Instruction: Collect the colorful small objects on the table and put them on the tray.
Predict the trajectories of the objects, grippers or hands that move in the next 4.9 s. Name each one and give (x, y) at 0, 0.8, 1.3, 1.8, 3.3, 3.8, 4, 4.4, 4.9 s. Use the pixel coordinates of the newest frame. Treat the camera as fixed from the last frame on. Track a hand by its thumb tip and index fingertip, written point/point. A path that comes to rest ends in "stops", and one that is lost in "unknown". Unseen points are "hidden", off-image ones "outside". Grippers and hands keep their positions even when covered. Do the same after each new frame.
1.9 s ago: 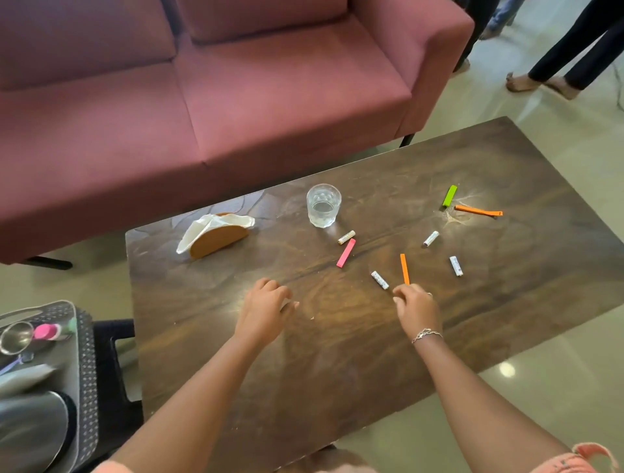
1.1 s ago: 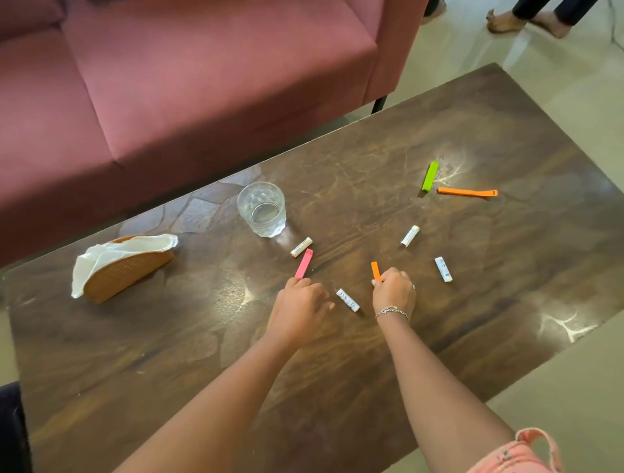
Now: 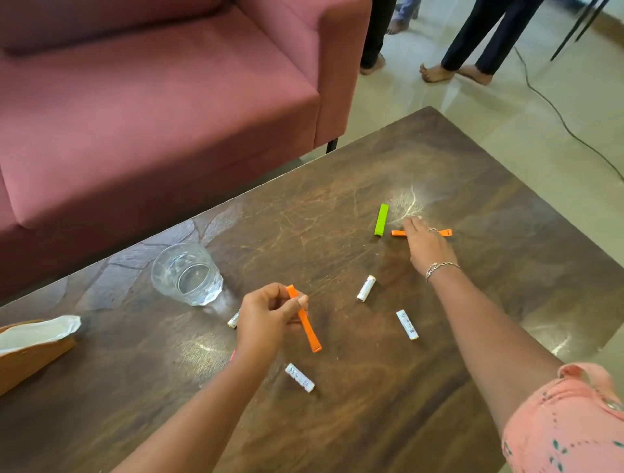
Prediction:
orange bag clip: (304, 318) (187, 410) outside outside hidden outside stops
orange bag clip: (421, 233) (319, 303) outside outside outside outside outside outside outside
left hand: (301, 298)/(301, 303) (182, 397)/(175, 398) outside outside outside outside outside outside outside
right hand: (421, 242)/(408, 217) (313, 293)/(309, 289) outside outside outside outside outside outside outside

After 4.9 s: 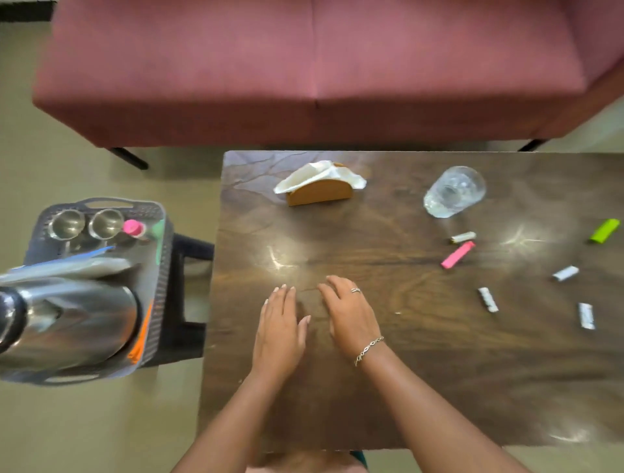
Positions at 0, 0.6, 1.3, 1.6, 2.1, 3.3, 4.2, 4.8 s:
white battery: (463, 237) (463, 237) (470, 236) (465, 237) (400, 249) hidden hidden (136, 279)
white battery: (487, 299) (502, 295) (515, 291) (524, 300) (471, 283) (190, 265) (133, 269) (152, 282)
left hand: (307, 317)/(292, 302) (428, 302)/(423, 277) (471, 244)/(465, 241) (468, 237)/(462, 234) (389, 253)/(388, 252) (147, 274)/(150, 272) (149, 298)/(162, 286) (150, 296)/(158, 288)
right hand: (334, 320)/(323, 294) (482, 309)/(478, 300) (494, 308)/(495, 292) (502, 315)/(507, 297) (456, 292)/(454, 279) (210, 276)/(202, 264) (147, 263)/(141, 261) (152, 262)/(154, 267)

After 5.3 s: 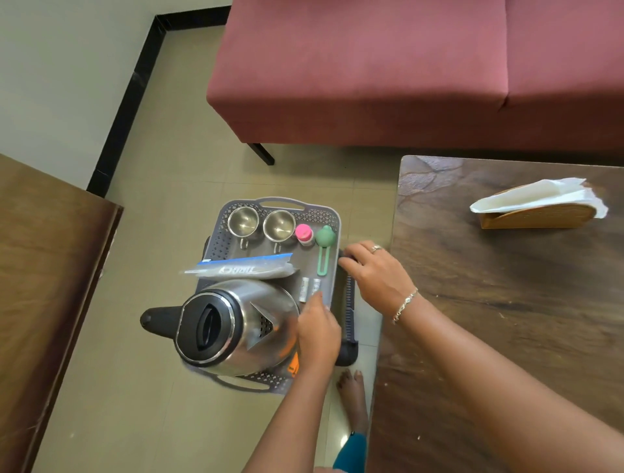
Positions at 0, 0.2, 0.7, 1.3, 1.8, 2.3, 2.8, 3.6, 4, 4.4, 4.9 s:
white battery: outside outside outside outside outside outside (619, 325) (390, 291) (319, 280) (314, 289) (314, 289)
white battery: outside outside outside outside outside outside outside (430, 293) (403, 290) (313, 271) (321, 292)
left hand: (324, 306)/(321, 289) (389, 319)/(376, 292) outside outside outside outside outside (313, 281)/(310, 277) (313, 284)/(310, 280) (322, 319)/(306, 296) (339, 323)/(307, 299)
right hand: (367, 271)/(355, 270) (442, 305)/(433, 295) outside outside outside outside outside (430, 306)/(426, 282) (394, 294)/(394, 275) (317, 265)/(313, 258) (320, 265)/(317, 271)

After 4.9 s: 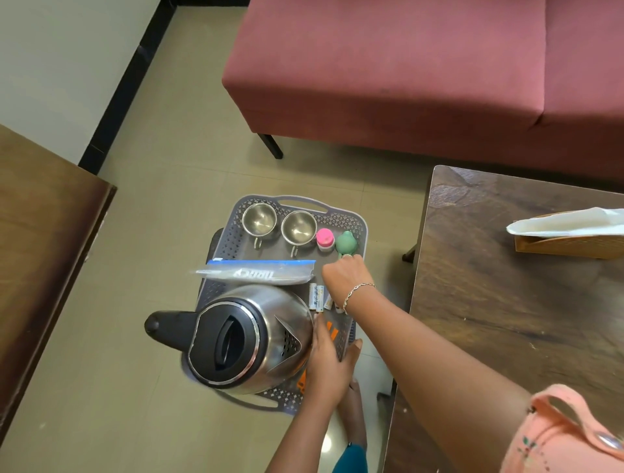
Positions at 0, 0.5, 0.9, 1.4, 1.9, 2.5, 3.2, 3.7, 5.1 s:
pink bag clip: outside outside outside outside outside outside (609, 350) (367, 292) (327, 270)
green bag clip: outside outside outside outside outside outside outside (541, 324) (429, 300)
left hand: (360, 340)/(322, 309) (377, 347)/(340, 312) (557, 390)/(509, 346) outside outside outside (612, 359)/(616, 362) (354, 317)/(363, 308) (319, 289)/(314, 281)
right hand: (341, 275)/(337, 281) (369, 290)/(362, 292) (580, 377)/(571, 373) outside outside outside outside (538, 348)/(529, 324) (430, 307)/(425, 295)

